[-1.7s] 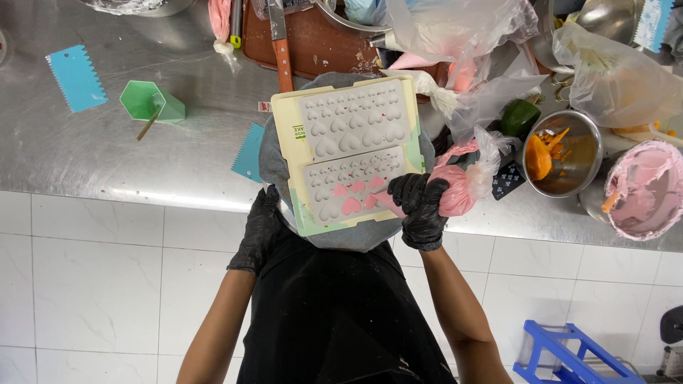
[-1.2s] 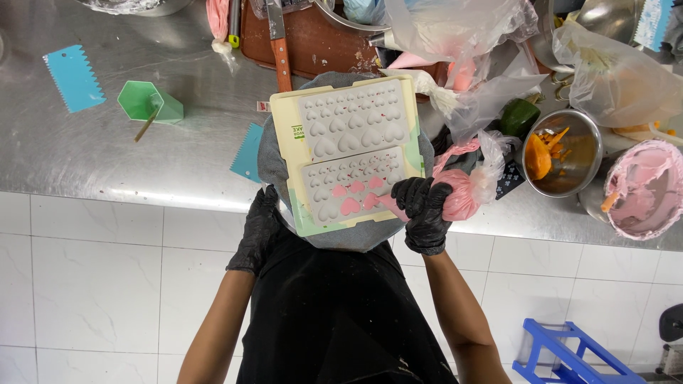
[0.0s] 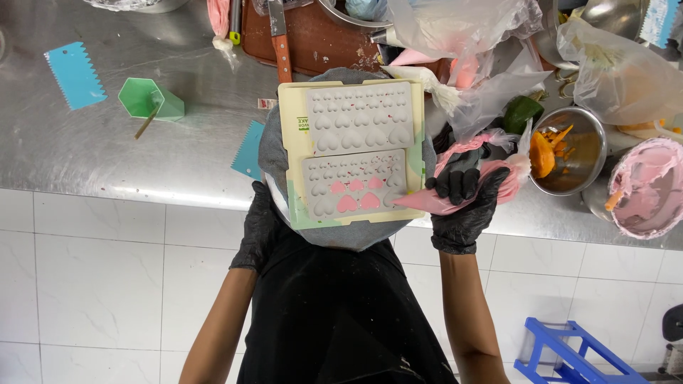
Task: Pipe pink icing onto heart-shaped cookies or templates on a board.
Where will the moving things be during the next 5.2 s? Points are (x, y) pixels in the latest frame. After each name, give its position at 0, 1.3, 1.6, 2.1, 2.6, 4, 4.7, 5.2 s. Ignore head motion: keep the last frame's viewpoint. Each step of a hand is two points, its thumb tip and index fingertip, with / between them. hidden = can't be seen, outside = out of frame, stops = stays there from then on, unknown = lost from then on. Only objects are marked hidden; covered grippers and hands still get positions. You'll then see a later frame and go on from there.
pink icing piping bag: (467, 190) (455, 203) (455, 204) (454, 209) (455, 209) (454, 192) (459, 198) (471, 178)
left hand: (257, 182)/(279, 181) (268, 192)/(288, 205) (268, 192)/(288, 205) (265, 192)/(286, 202) stops
right hand: (506, 173)/(471, 200) (464, 196)/(432, 210) (463, 200)/(431, 211) (459, 202)/(431, 219) (458, 203)/(432, 217) (462, 181)/(431, 203) (463, 186)/(436, 201) (508, 160)/(485, 149)

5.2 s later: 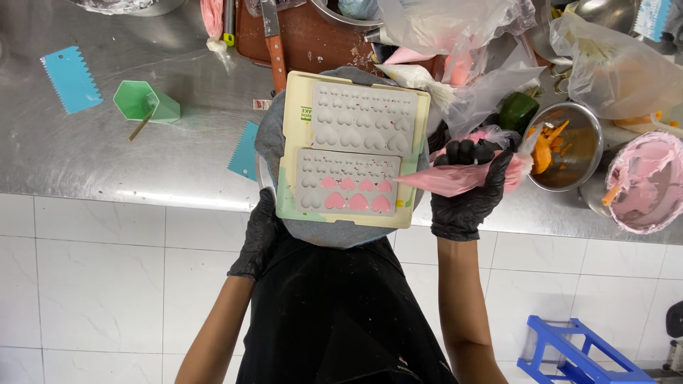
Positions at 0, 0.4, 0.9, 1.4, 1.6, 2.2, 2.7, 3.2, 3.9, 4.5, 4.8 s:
pink icing piping bag: (470, 177) (420, 177) (390, 186) (387, 190) (387, 188) (390, 191) (394, 193) (400, 185) (384, 188) (383, 173) (386, 172)
empty white heart mold: (364, 117) (350, 116) stops
left hand: (263, 191)/(287, 198) (286, 211)/(289, 202) (291, 215)/(295, 207) stops
right hand: (506, 159)/(483, 148) (438, 155)/(414, 164) (396, 173)/(372, 203) (385, 181)/(365, 201) (385, 178)/(366, 197) (390, 181)/(369, 204) (389, 185)/(370, 204) (406, 168)/(384, 201) (387, 178)/(365, 211) (379, 160)/(361, 189) (371, 165)/(372, 176)

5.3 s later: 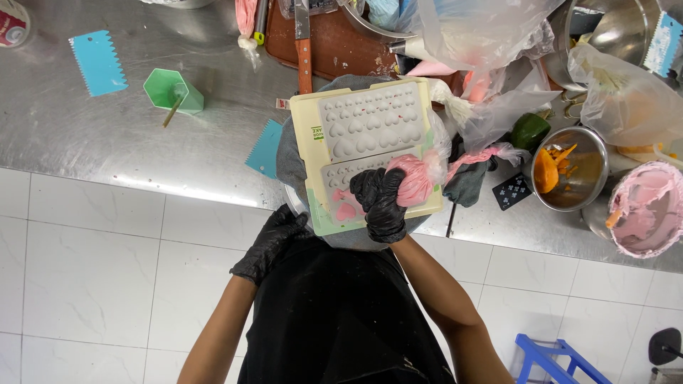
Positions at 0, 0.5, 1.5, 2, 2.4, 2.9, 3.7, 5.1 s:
pink icing piping bag: (399, 182) (403, 183) (396, 172) (398, 174) (416, 171) (411, 174) (416, 173) (428, 170)
left hand: (306, 217)/(307, 209) (305, 219)/(307, 209) (301, 213)/(292, 203) (301, 212)/(285, 203) stops
right hand: (395, 171)/(374, 195) (402, 171)/(378, 196) (387, 160)/(370, 185) (392, 161)/(372, 186) (419, 157)/(392, 186) (409, 161)/(386, 186) (416, 160)/(392, 186) (430, 157)/(404, 181)

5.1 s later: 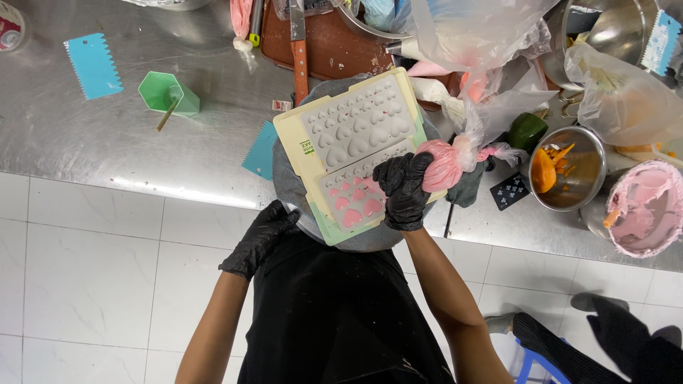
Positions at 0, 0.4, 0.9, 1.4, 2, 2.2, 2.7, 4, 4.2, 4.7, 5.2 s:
pink icing piping bag: (425, 169) (438, 166) (433, 166) (438, 167) (455, 159) (451, 161) (451, 161) (465, 167) (465, 167) (469, 170) (477, 169)
left hand: (297, 214)/(285, 205) (296, 214)/(282, 205) (297, 213)/(286, 204) (298, 212)/(295, 205) (297, 213)/(284, 205) (296, 212)/(283, 204) (294, 213)/(286, 203) (284, 197)/(286, 191) stops
right hand: (427, 156)/(401, 181) (444, 151)/(414, 176) (434, 152)/(407, 176) (438, 153)/(412, 175) (461, 145)/(430, 168) (453, 146)/(425, 170) (453, 146)/(425, 169) (468, 151)/(443, 174) (467, 153)/(442, 174) (472, 157)/(443, 179) (487, 158)/(450, 178)

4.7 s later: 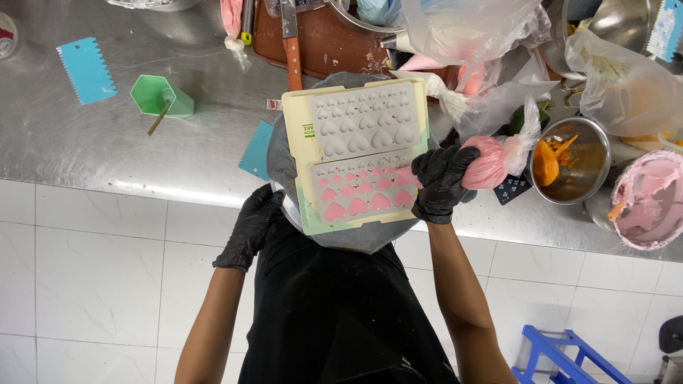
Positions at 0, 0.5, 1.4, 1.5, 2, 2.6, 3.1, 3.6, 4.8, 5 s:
pink icing piping bag: (467, 164) (476, 163) (477, 166) (478, 166) (487, 167) (463, 133) (457, 121) (464, 123) (474, 137) (475, 135)
left hand: (281, 195)/(284, 188) (280, 194)/(283, 188) (279, 193)/(280, 187) (279, 193)/(281, 187) (279, 193)/(281, 186) (320, 143)/(308, 117) (339, 129)/(311, 89) (322, 136)/(305, 101) (291, 167)/(252, 144) (285, 183)/(247, 165)
right hand: (470, 151)/(442, 174) (486, 151)/(449, 173) (480, 150)/(454, 171) (481, 151)/(455, 170) (489, 152)/(461, 172) (440, 134)/(433, 129) (422, 134)/(429, 125) (450, 116)/(437, 114) (475, 121)/(451, 140) (475, 120)/(451, 138)

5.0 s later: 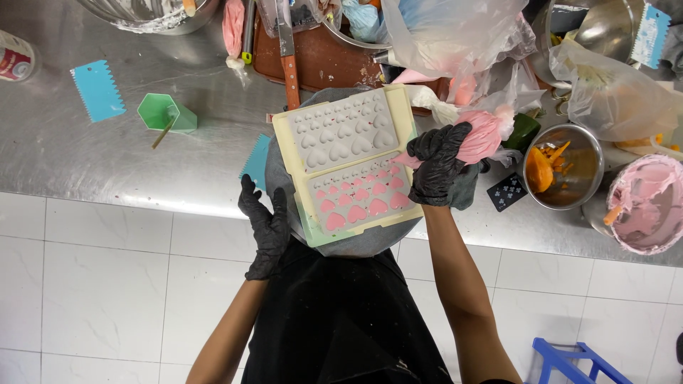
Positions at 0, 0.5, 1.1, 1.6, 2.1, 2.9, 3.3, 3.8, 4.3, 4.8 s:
pink icing piping bag: (463, 141) (465, 140) (452, 144) (451, 144) (452, 147) (435, 149) (438, 149) (439, 147) (423, 149) (427, 151)
left hand: (282, 193)/(246, 176) (280, 202)/(276, 189) (281, 200)/(274, 187) (281, 197)/(276, 184) stops
right hand: (462, 127)/(440, 144) (463, 126)/(442, 147) (454, 133)/(427, 155) (450, 134)/(424, 156) (451, 136)/(426, 156) (429, 138)/(410, 161) (431, 139)/(412, 160) (439, 139)/(414, 163) (414, 140)/(398, 162) (420, 141)/(403, 164)

